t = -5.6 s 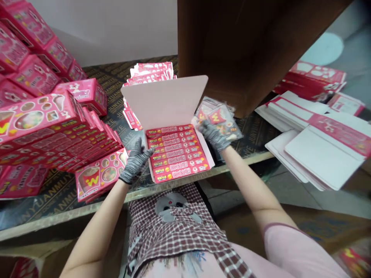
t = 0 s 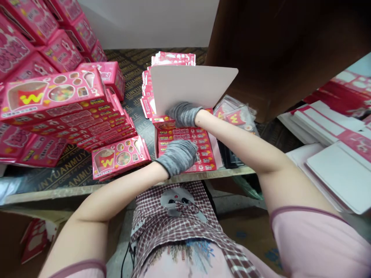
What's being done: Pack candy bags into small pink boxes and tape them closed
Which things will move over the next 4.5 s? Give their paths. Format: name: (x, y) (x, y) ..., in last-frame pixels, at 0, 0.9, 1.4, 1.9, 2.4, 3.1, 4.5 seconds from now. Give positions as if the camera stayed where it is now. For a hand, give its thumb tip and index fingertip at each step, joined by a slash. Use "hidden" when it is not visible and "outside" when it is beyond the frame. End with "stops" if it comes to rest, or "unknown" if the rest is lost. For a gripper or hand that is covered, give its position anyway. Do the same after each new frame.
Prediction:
bunch of small pink candy boxes: (171, 121) (181, 123) (182, 128) hidden hidden hidden hidden
left hand: (193, 147)/(187, 142) (175, 130)/(169, 122) (161, 138)/(166, 136) (164, 130)/(166, 130) (170, 172)/(173, 164) (175, 171)/(177, 164) (202, 163)/(209, 160)
right hand: (175, 121)/(169, 115) (193, 129)/(192, 117) unknown

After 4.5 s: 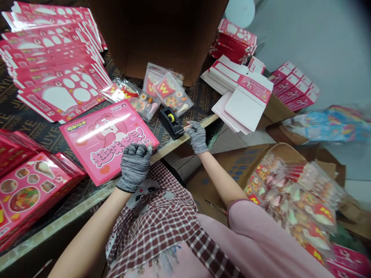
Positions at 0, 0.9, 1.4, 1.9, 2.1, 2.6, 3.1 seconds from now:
left hand: (145, 152)/(152, 145) (142, 157)/(144, 153) (147, 158)/(147, 151) (143, 153)/(149, 149) (144, 152)/(149, 148) (143, 153)/(147, 150) (108, 181)/(108, 182)
right hand: (184, 129)/(184, 130) (167, 149)/(162, 150) (152, 155)/(150, 159) (179, 129)/(181, 129) (179, 129)/(180, 130) (185, 135)/(186, 139) (123, 182)/(117, 184)

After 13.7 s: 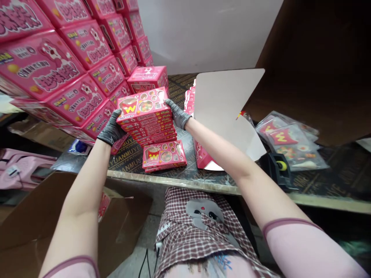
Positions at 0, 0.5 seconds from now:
stack of small pink candy boxes: (144, 108) (167, 126)
left hand: (119, 106)/(132, 117) (137, 132)/(131, 107)
right hand: (163, 94)/(156, 106) (190, 135)/(187, 89)

